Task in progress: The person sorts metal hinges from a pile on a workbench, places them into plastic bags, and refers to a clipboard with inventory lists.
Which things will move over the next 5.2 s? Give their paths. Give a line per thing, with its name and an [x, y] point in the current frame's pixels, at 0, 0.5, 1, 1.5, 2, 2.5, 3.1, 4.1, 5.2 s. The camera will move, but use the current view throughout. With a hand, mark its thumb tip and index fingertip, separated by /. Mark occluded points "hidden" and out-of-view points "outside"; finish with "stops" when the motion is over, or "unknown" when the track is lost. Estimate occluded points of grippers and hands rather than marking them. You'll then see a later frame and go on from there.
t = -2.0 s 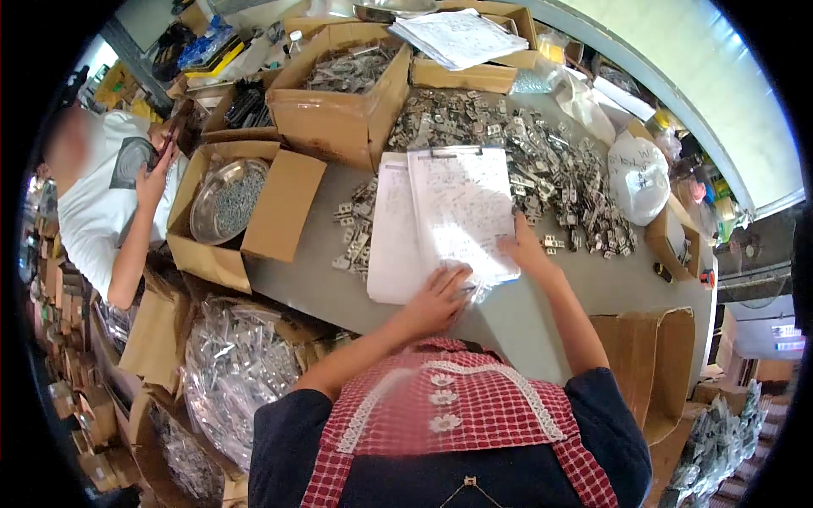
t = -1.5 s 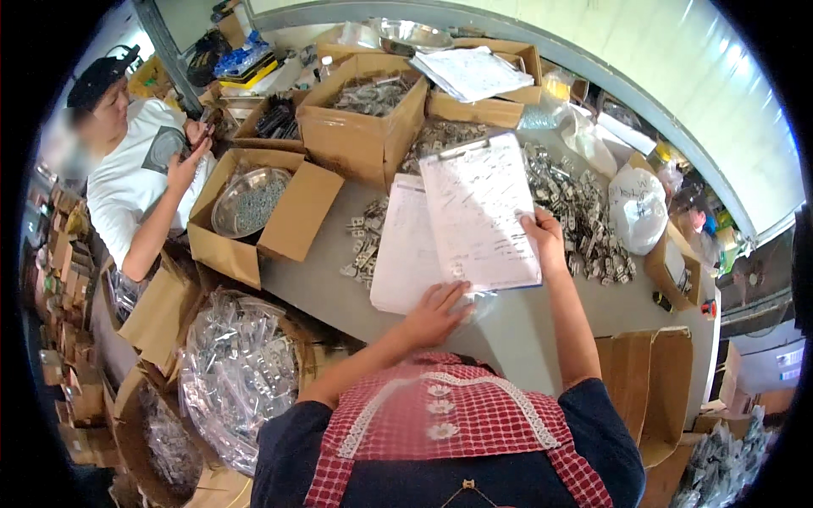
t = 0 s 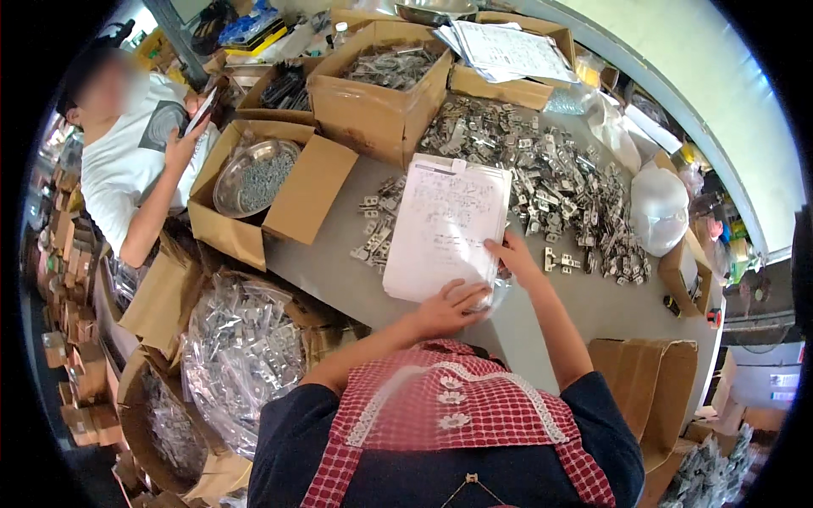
clipboard with thick stack of white sheets: [448, 230] [476, 195] [518, 58] [521, 43] [509, 51] stops
small clear plastic bag with hinges: [497, 292] [497, 292] [497, 292] [497, 292] [486, 291] [485, 294] [486, 287] [502, 288] [490, 275]
left hand: [470, 318]/[487, 309] [467, 329]/[486, 326] [465, 338]/[487, 322] [465, 330]/[492, 317] [461, 329]/[484, 316] [474, 312]/[484, 298] [474, 321]/[490, 308] [498, 317]/[511, 295] [491, 321]/[490, 312]
right hand: [490, 243]/[490, 241] [536, 197]/[532, 197] [545, 88]/[540, 87] [544, 67]/[541, 73] [483, 272]/[479, 264] [495, 305]/[504, 271] [500, 289]/[499, 264] [517, 313]/[522, 307] [508, 312]/[503, 314]

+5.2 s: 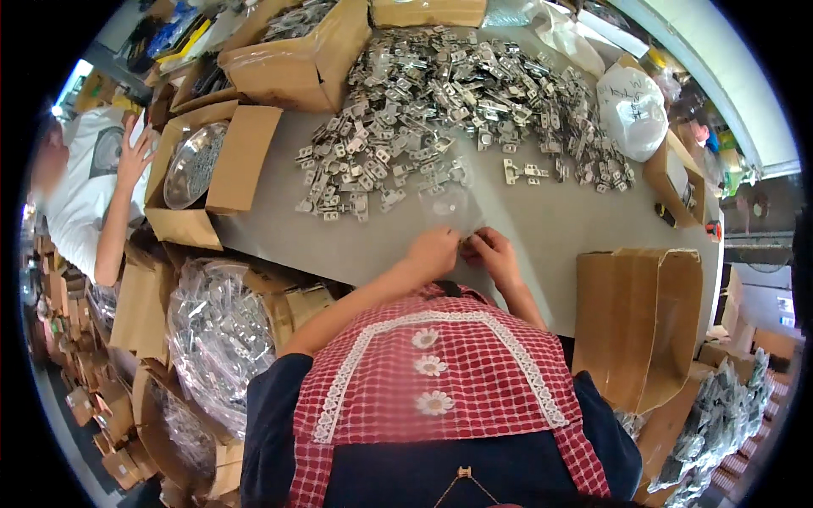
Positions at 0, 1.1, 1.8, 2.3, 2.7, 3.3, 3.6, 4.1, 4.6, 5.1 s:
small clear plastic bag with hinges: [447, 201] [467, 209] [466, 207] [464, 203] [456, 207] [467, 211] [463, 200] [468, 206] [465, 201] [456, 201]
silver metal hinge: [525, 173] [512, 193] [525, 204] [525, 221] [487, 278] [478, 226] hidden hidden hidden hidden
silver metal hinge: hidden hidden hidden hidden hidden hidden hidden hidden [522, 249] [535, 230]
left hand: [458, 249]/[455, 241] [463, 251]/[474, 233] [458, 244]/[461, 230] [457, 248]/[460, 240] [453, 249]/[452, 236] [468, 263]/[476, 245] [465, 248]/[470, 232] [464, 252]/[472, 233] [463, 247]/[468, 230] [451, 253]/[455, 224]
right hand: [473, 236]/[470, 239] [534, 199]/[535, 183] [508, 213]/[519, 200] [521, 234]/[523, 234] [512, 283]/[510, 285] [491, 243]/[488, 240] [500, 227]/[494, 229] [555, 169]/[564, 169] [542, 245]/[541, 247] [515, 238]/[531, 242]

